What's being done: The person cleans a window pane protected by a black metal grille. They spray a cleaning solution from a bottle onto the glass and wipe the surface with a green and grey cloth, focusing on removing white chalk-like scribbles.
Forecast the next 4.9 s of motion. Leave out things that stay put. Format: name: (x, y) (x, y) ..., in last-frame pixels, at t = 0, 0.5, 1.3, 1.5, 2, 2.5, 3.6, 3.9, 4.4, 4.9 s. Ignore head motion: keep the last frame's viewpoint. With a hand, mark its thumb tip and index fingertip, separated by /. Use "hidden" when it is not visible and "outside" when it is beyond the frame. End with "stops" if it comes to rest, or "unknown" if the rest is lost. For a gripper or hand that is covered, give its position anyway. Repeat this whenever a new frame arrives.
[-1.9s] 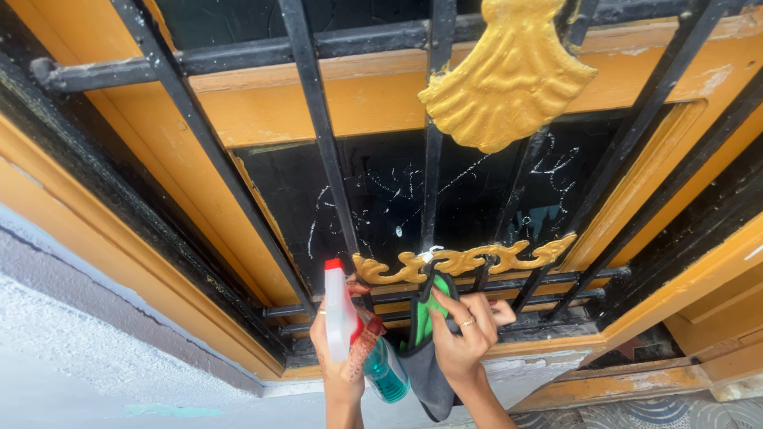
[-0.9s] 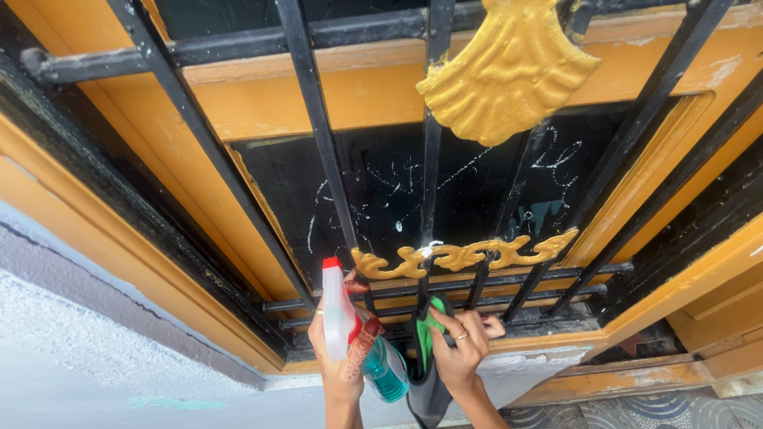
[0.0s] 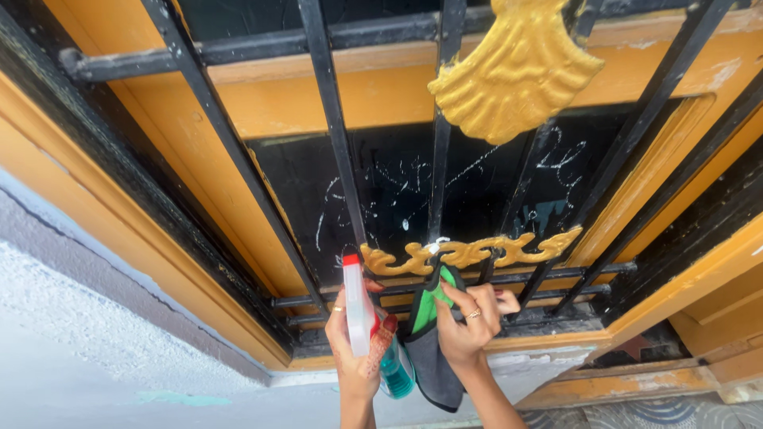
spray bottle with teal liquid: (377, 338) (379, 337) (369, 324) (367, 324) (367, 331) (357, 333) (289, 334) (289, 335) (296, 346) (314, 359)
green and grey cloth: (429, 340) (436, 359) (438, 334) (465, 327) (506, 315) (462, 312) (342, 318) (338, 317) (359, 343) (402, 377)
left hand: (391, 324)/(368, 277) (391, 322)/(365, 273) (381, 312)/(357, 272) (379, 315)/(347, 271) (390, 315)/(363, 281) (352, 289)/(339, 270) (301, 320)/(278, 286) (304, 318)/(279, 288) (307, 325)/(287, 299) (325, 340)/(309, 314)
right hand: (437, 288)/(443, 285) (437, 311)/(445, 305) (443, 299)/(450, 295) (489, 289)/(497, 292) (548, 274)/(561, 273) (486, 276)/(495, 282) (339, 280)/(329, 278) (328, 271)/(317, 273) (351, 295)/(339, 296) (438, 333)/(437, 317)

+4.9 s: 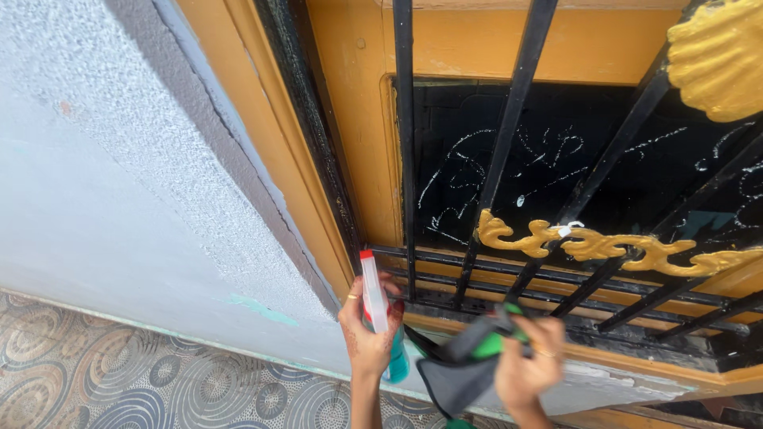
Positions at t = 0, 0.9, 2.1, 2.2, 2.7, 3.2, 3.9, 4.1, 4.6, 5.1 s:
spray bottle with teal liquid: (384, 319) (387, 323) (398, 330) (399, 330) (391, 338) (401, 346) (399, 345) (401, 340) (386, 316) (383, 293)
green and grey cloth: (463, 362) (442, 328) (442, 345) (439, 344) (458, 349) (463, 345) (470, 347) (465, 337) (435, 337) (444, 332)
left hand: (398, 305)/(387, 275) (399, 314)/(393, 292) (411, 319)/(406, 297) (412, 320)/(407, 298) (404, 327)/(398, 306) (417, 334)/(406, 314) (414, 336)/(406, 313) (416, 334)/(409, 311) (400, 305)/(394, 280) (401, 283)/(387, 244)
right hand: (511, 330)/(516, 314) (439, 289)/(431, 276) (448, 320)/(434, 298) (438, 318)/(426, 295) (479, 324)/(476, 311) (471, 312)/(468, 297) (478, 313)/(471, 296) (476, 311)/(470, 294) (431, 293)/(417, 279) (445, 289)/(434, 269)

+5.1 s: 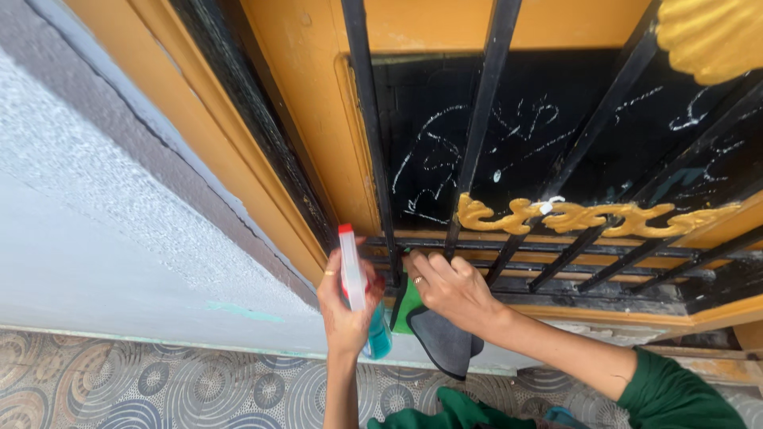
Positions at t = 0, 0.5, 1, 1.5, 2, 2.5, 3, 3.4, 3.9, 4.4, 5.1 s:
green and grey cloth: (432, 324) (428, 331) (426, 325) (428, 328) (427, 326) (430, 314) (431, 316) (432, 319) (458, 323) (457, 311) (459, 302)
left hand: (381, 282)/(361, 240) (383, 271)/(364, 234) (383, 273)/(365, 239) (388, 275)/(364, 241) (378, 282)/(362, 254) (379, 288)/(363, 260) (377, 289)/(359, 261) (380, 294)/(366, 261) (378, 295)/(362, 264) (383, 291)/(362, 262) (378, 296)/(358, 267)
right hand: (428, 279)/(414, 260) (428, 290)/(425, 278) (434, 291)/(435, 287) (423, 283)/(417, 272) (434, 289)/(415, 265) (438, 266)/(416, 246) (433, 263)/(420, 243) (433, 268)/(420, 246) (483, 269)/(482, 257) (469, 258)/(468, 248) (471, 259)/(469, 247)

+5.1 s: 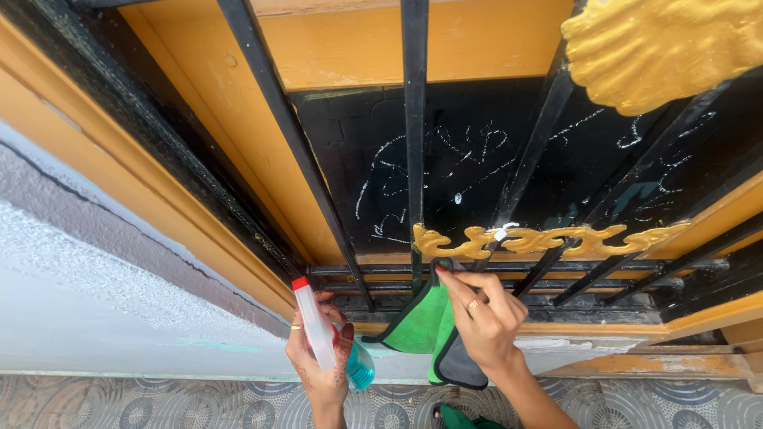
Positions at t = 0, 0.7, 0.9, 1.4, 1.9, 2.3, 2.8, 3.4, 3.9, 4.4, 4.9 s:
green and grey cloth: (432, 327) (408, 332) (405, 336) (402, 321) (421, 319) (417, 314) (412, 312) (411, 305) (411, 305) (411, 308) (406, 304)
right hand: (443, 280)/(439, 268) (416, 287)/(409, 280) (417, 294)/(409, 287) (403, 270)/(397, 262) (431, 271)/(435, 269) (419, 264)/(420, 258) (416, 261)/(419, 256) (416, 249)/(417, 247) (418, 257)/(416, 256) (413, 263)/(413, 258) (413, 252)/(417, 247)

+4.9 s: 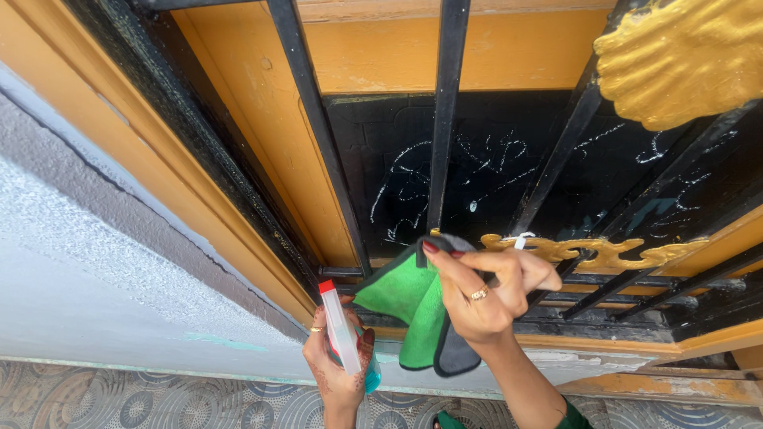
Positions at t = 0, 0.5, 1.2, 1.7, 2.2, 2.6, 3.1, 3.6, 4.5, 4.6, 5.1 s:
green and grey cloth: (420, 304) (441, 319) (462, 307) (485, 298) (486, 309) (482, 314) (492, 311) (497, 309) (533, 324) (532, 328) (540, 302)
right hand: (428, 254)/(433, 249) (455, 270)/(455, 268) (495, 252)/(497, 254) (557, 236)/(565, 236) (545, 252)/(550, 255) (531, 263)/(533, 265) (569, 257)/(564, 262) (558, 250)/(553, 259) (617, 269)/(622, 270) (615, 274)/(620, 272) (625, 243)/(629, 248)

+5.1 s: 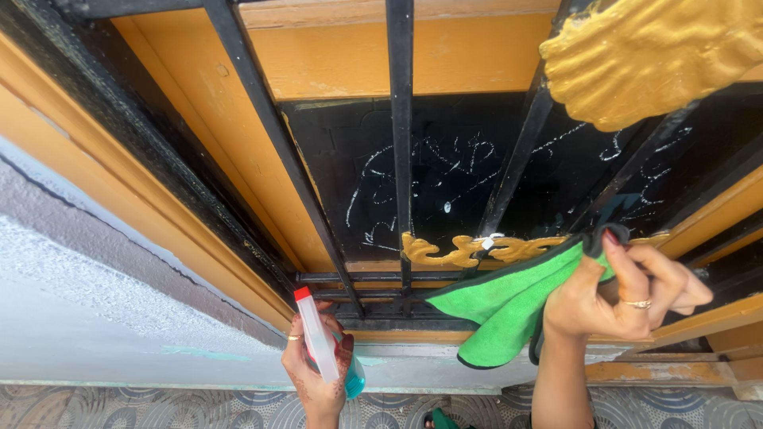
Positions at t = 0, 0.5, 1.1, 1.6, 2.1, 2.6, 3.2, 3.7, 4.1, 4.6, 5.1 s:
green and grey cloth: (515, 298) (517, 315) (530, 305) (528, 304) (501, 302) (491, 317) (457, 313) (452, 311) (441, 296) (402, 296) (398, 301)
right hand: (595, 236)/(599, 241) (597, 261)/(596, 263) (642, 240)/(644, 252) (639, 242)/(638, 249) (569, 236)/(572, 247) (511, 256)/(511, 268) (458, 258)/(462, 266) (451, 256)/(454, 258) (443, 243)/(441, 241) (401, 243)/(403, 241) (395, 246)/(393, 245)

